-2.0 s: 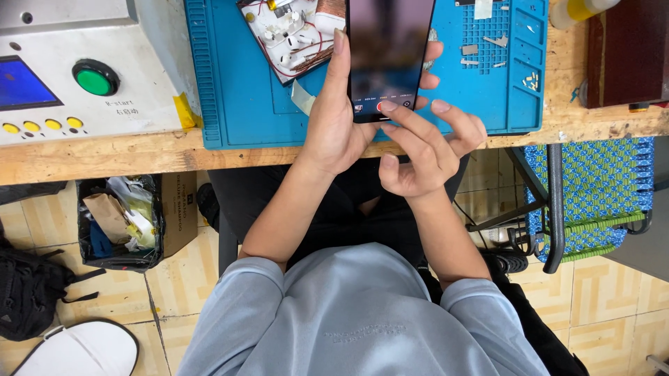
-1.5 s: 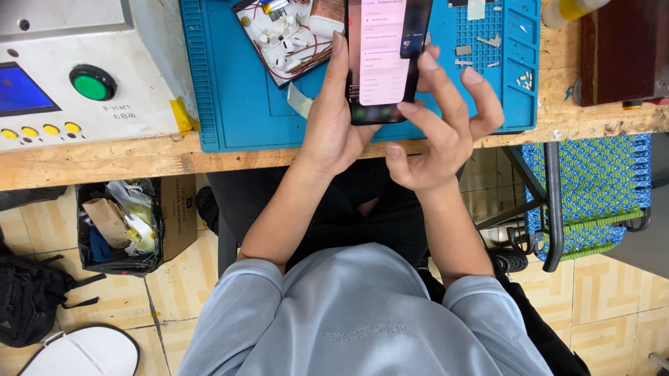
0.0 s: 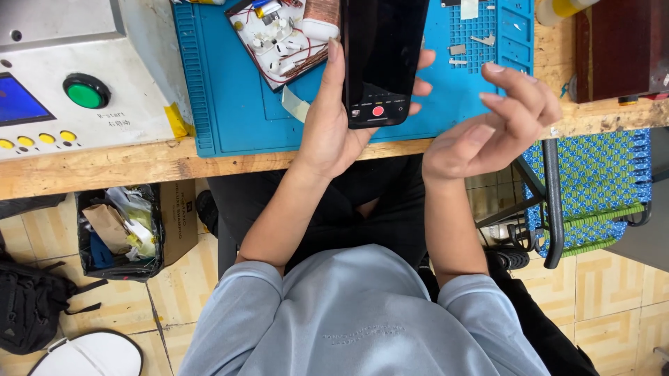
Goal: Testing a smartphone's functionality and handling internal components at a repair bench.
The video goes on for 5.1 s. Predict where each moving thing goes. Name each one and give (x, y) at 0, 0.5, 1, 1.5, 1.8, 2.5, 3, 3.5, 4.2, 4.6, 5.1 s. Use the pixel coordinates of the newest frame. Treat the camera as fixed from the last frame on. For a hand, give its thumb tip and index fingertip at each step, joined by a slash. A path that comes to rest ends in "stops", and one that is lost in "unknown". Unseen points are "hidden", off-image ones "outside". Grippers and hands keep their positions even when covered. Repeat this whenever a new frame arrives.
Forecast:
left hand: (335, 47)/(411, 36) (336, 44)/(407, 37) (334, 45)/(409, 45) (335, 47)/(409, 48) (334, 46)/(409, 45) (333, 47)/(407, 47) (336, 47)/(409, 38) (336, 48)/(408, 41) (333, 48)/(412, 38) (338, 48)/(389, 26) (342, 51)/(415, 39)
right hand: (489, 124)/(486, 101) (490, 122)/(486, 104) (392, 180)/(390, 139) (387, 175)/(383, 137) (388, 175)/(383, 138) (387, 185)/(380, 148) (423, 162)/(426, 125) (411, 173)/(410, 134) (393, 143)/(395, 104) (362, 127)/(383, 69) (398, 171)/(398, 142)

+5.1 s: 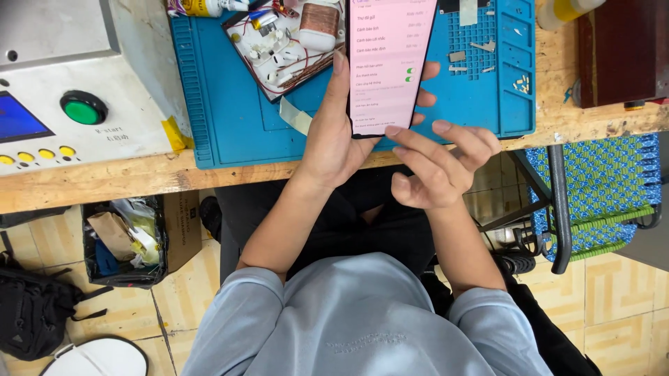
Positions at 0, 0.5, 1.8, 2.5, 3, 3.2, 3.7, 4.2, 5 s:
black smartphone: (389, 60) (389, 62) (388, 63) (389, 65) (391, 67) (391, 99) (422, 278) (425, 311) (389, 59)
left hand: (338, 60)/(412, 46) (342, 59)/(407, 38) (338, 58)/(416, 58) (339, 59)/(416, 59) (342, 62)/(417, 56) (336, 106)/(424, 104) (365, 280)/(451, 276) (354, 308)/(425, 286) (345, 56)/(422, 55)
right hand: (397, 180)/(397, 150) (411, 175)/(415, 126) (400, 187)/(392, 148) (396, 188)/(387, 147) (470, 165)/(452, 138) (514, 118)/(479, 102) (493, 102)/(464, 93) (483, 91)/(456, 84) (418, 131)/(453, 47)

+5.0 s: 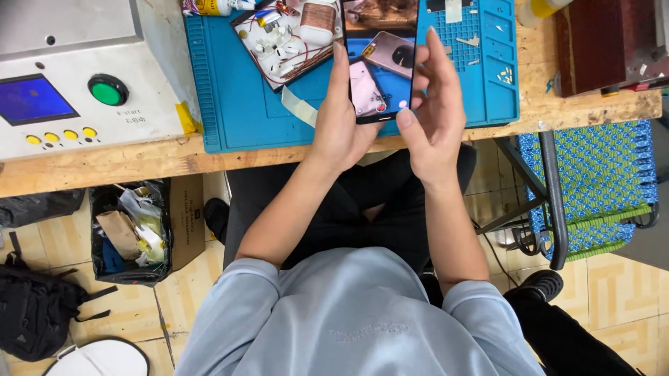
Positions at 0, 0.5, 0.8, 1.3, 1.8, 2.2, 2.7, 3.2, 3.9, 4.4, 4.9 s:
black smartphone: (379, 50) (392, 55) (396, 58) (394, 89) (391, 85) (375, 75) (375, 75) (378, 79) (365, 88) (373, 79) (377, 81)
left hand: (341, 47)/(409, 47) (349, 51)/(399, 51) (356, 49)/(404, 45) (368, 58)/(394, 68) (356, 69)/(410, 67) (333, 72)/(402, 59) (330, 67)/(394, 57) (334, 71)/(406, 62) (328, 83)/(400, 85) (331, 73)/(397, 67) (332, 73)/(383, 63)
right hand: (405, 112)/(436, 39) (422, 101)/(433, 45) (408, 108)/(441, 46) (400, 106)/(440, 67) (410, 120)/(436, 72) (444, 174)/(434, 143) (386, 162)/(392, 135) (421, 180)/(424, 157) (443, 158)/(449, 120) (432, 124)/(449, 93) (410, 113)/(426, 71)

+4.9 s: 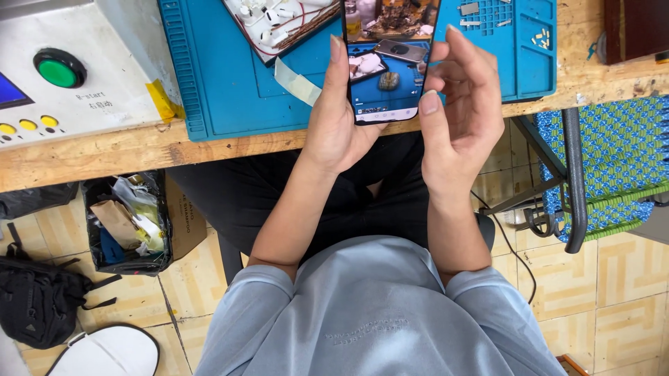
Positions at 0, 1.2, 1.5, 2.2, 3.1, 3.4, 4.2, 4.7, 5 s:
left hand: (334, 42)/(396, 27) (336, 46)/(416, 33) (333, 45)/(415, 37) (328, 42)/(420, 42) (329, 41)/(417, 34) (330, 43)/(417, 38) (330, 41)/(417, 41) (335, 40)/(419, 33) (336, 41)/(399, 25)
right hand: (432, 90)/(454, 34) (440, 114)/(470, 59) (414, 180)/(411, 160) (396, 154)/(396, 125) (400, 176)/(393, 149) (402, 175)/(395, 148) (397, 161)/(394, 135) (482, 96)/(475, 64) (438, 46)/outside

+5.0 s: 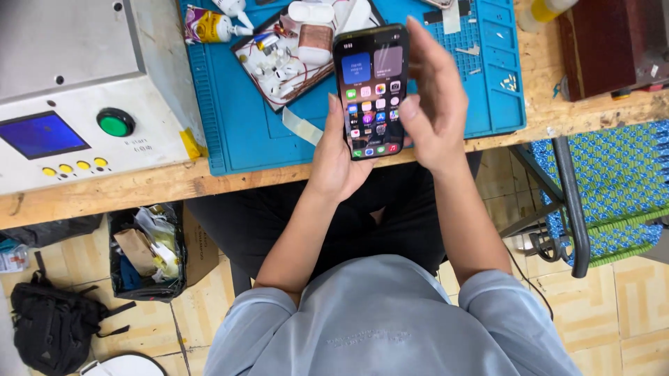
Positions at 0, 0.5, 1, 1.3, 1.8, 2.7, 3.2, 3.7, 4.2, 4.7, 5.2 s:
black smartphone: (372, 93) (374, 90) (371, 87) (373, 85) (377, 90) (378, 94) (378, 92) (376, 93) (378, 92) (368, 91) (420, 174)
left hand: (333, 95)/(384, 81) (334, 99)/(382, 84) (332, 93)/(389, 85) (333, 89)/(392, 83) (335, 94)/(382, 84) (336, 97)/(386, 87) (337, 96)/(401, 89) (334, 96)/(395, 81) (333, 96)/(397, 85) (321, 101)/(395, 81) (333, 183)/(450, 161)
right hand: (408, 103)/(414, 27) (388, 121)/(419, 41) (390, 117)/(409, 40) (386, 115)/(414, 39) (373, 124)/(417, 49) (389, 139)/(397, 118) (411, 171)/(421, 140) (424, 190)/(420, 157) (404, 209)/(389, 168) (487, 230)/(471, 207) (507, 261)/(501, 203)

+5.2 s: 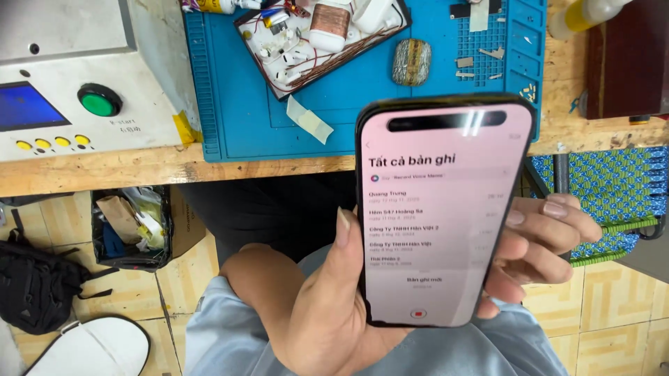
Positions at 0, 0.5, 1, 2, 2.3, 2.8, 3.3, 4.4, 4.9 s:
black smartphone: (437, 211) (458, 225) (362, 68) (362, 82) stops
left hand: (344, 213)/(467, 196) (358, 227)/(446, 200) (320, 71)/(385, 51) (316, 87)/(381, 66) (317, 87)/(381, 62) (320, 92)/(372, 69) (315, 92)/(382, 67) (317, 91)/(386, 72) (321, 92)/(391, 77)
right hand: (513, 309)/(513, 243) (518, 317)/(529, 251) (378, 138)/(418, 74) (369, 170)/(381, 131) (391, 185)/(394, 134) (396, 160)/(398, 121) (409, 184)/(400, 143) (393, 199)/(387, 153) (417, 141)/(424, 86)

